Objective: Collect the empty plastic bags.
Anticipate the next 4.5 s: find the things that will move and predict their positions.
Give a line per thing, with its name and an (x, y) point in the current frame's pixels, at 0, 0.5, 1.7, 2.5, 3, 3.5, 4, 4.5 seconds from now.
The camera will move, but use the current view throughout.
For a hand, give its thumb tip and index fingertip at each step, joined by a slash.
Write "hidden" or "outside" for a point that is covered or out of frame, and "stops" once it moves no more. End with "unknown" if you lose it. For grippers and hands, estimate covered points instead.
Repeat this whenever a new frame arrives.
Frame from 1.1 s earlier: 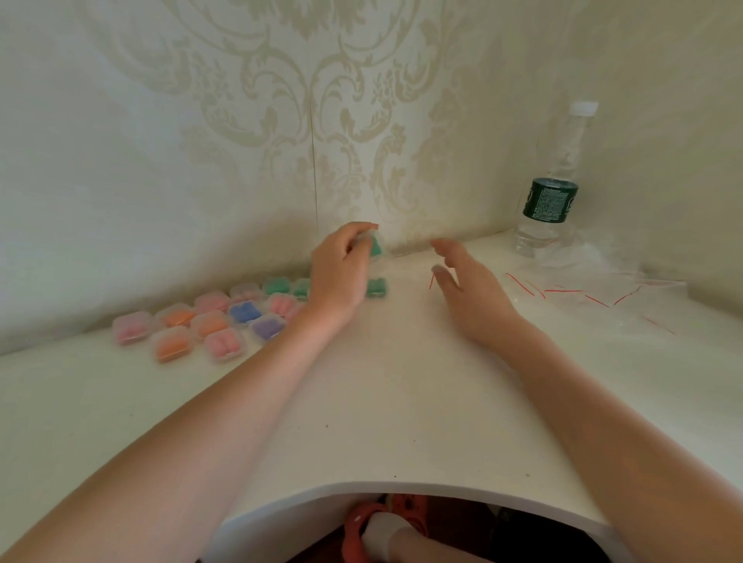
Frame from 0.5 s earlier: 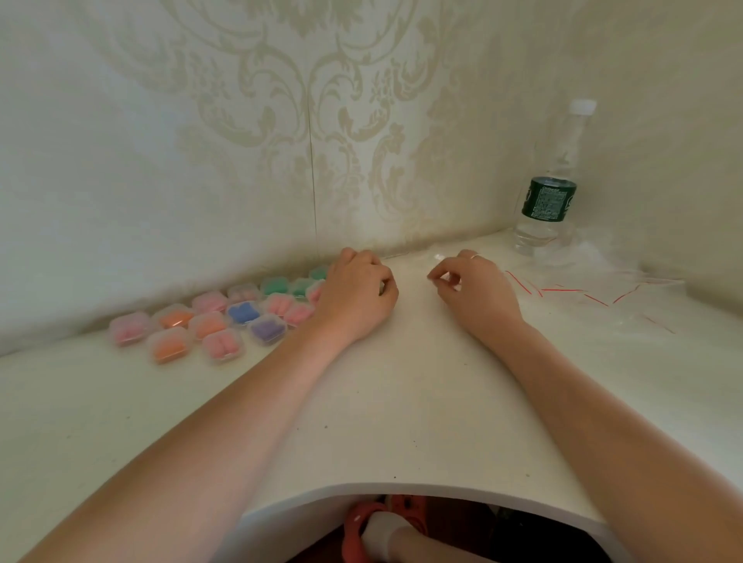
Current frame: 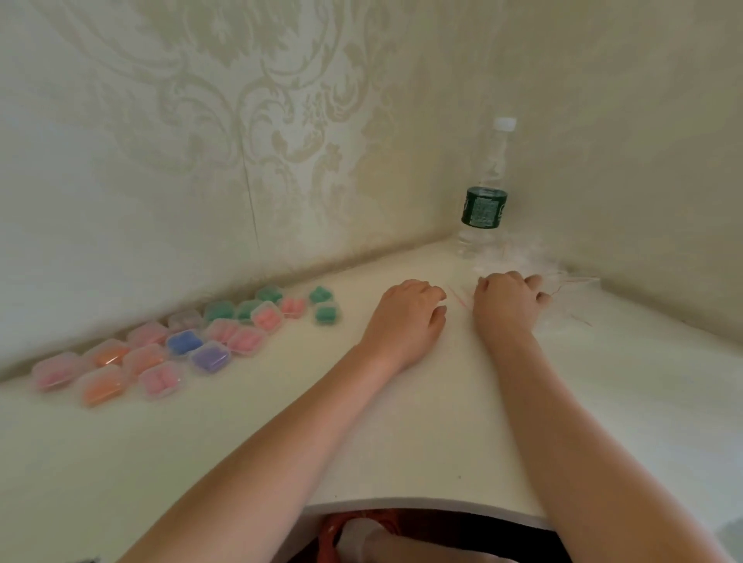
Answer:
bunch of empty clear plastic zip bags: (528, 282) (521, 282) (521, 276) (558, 351) (644, 415) outside outside (561, 550)
left hand: (440, 302)/(440, 292) (525, 331)/(496, 247) (529, 295)/(510, 272) (580, 376)/(571, 306) (665, 428)/(621, 395) outside outside/(655, 538) outside/(539, 522)
right hand: (492, 278)/(491, 288) (563, 254)/(570, 239) (528, 255)/(525, 265) (539, 320)/(520, 322) (616, 381)/(586, 359) outside outside (563, 537)/(559, 536)

